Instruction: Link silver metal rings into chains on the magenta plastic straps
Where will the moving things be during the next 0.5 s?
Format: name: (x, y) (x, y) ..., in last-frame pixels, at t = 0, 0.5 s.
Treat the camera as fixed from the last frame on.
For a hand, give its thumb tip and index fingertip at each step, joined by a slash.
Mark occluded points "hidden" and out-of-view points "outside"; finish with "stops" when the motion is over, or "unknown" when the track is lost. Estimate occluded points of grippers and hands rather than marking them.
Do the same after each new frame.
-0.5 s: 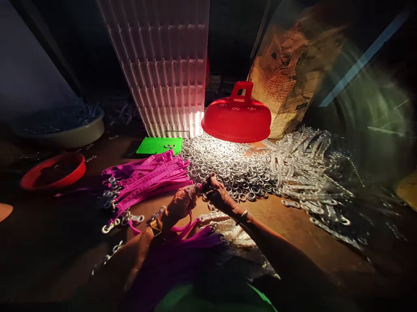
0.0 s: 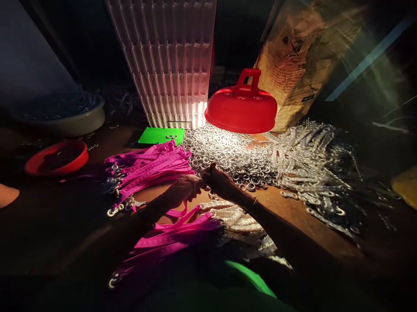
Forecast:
magenta plastic strap: (184, 208) (171, 238)
silver metal ring: (204, 176) (210, 229)
left hand: (206, 183)/(200, 188) (213, 236)/(211, 245)
right hand: (204, 177)/(204, 179) (210, 243)/(209, 234)

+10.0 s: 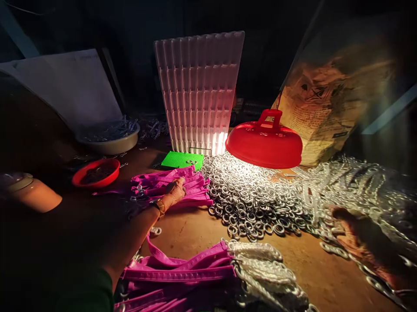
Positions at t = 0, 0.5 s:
white braided cord with ring: (293, 223) (249, 218)

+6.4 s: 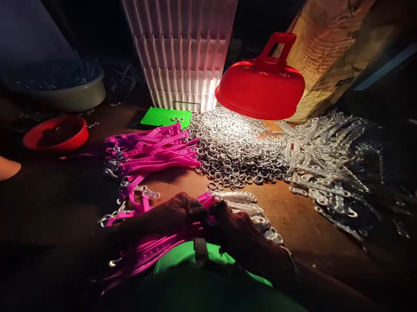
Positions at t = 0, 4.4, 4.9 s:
silver metal ring: hidden (228, 125) (243, 153)

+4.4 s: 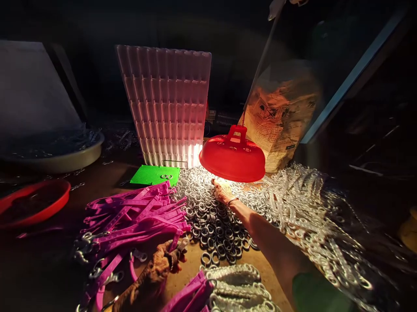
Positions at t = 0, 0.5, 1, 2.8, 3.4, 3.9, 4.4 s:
silver metal ring: (214, 182) (231, 215) (205, 256) hidden hidden hidden hidden
silver metal ring: hidden hidden hidden hidden (212, 220) (207, 240) (203, 238)
right hand: (217, 190)/(210, 186) (230, 213)/(228, 215) (214, 248)/(205, 249) (205, 245)/(203, 243) (212, 216)/(213, 218) (208, 245)/(206, 245) (204, 238)/(207, 240)

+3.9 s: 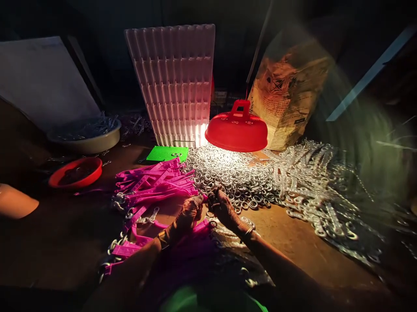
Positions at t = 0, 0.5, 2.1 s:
silver metal ring: (210, 196) (207, 194) (211, 272)
left hand: (205, 196)/(199, 206) (207, 199)/(205, 206) (210, 274)/(205, 299)
right hand: (211, 199)/(210, 199) (208, 194)/(211, 196) (214, 285)/(203, 273)

